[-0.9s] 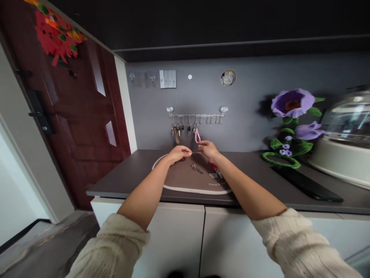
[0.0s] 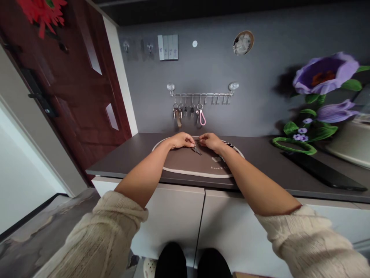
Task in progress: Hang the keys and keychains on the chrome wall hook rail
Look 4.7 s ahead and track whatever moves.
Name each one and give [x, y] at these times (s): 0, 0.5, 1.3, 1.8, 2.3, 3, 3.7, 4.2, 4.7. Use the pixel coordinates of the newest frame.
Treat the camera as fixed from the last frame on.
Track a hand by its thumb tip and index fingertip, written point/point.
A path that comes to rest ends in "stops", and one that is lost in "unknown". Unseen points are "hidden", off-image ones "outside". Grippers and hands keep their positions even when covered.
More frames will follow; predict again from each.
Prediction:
small silver keys on a ring: [196, 148] [194, 142] [194, 138] [198, 132] [205, 129] [208, 108] [208, 112] [207, 109] [207, 109]
left hand: [196, 147]/[195, 146] [194, 137]/[193, 137] [195, 133]/[194, 132] [197, 131]/[197, 131] [198, 133]/[198, 134] [199, 133]/[199, 135] [198, 132]/[199, 134] [197, 133]/[198, 134] [206, 139]/[207, 138]
right hand: [199, 142]/[199, 139] [196, 140]/[197, 138] [196, 134]/[197, 135] [200, 130]/[200, 132] [207, 125]/[207, 127] [211, 105]/[210, 103] [208, 108]/[209, 108] [212, 111]/[211, 110] [216, 131]/[216, 131]

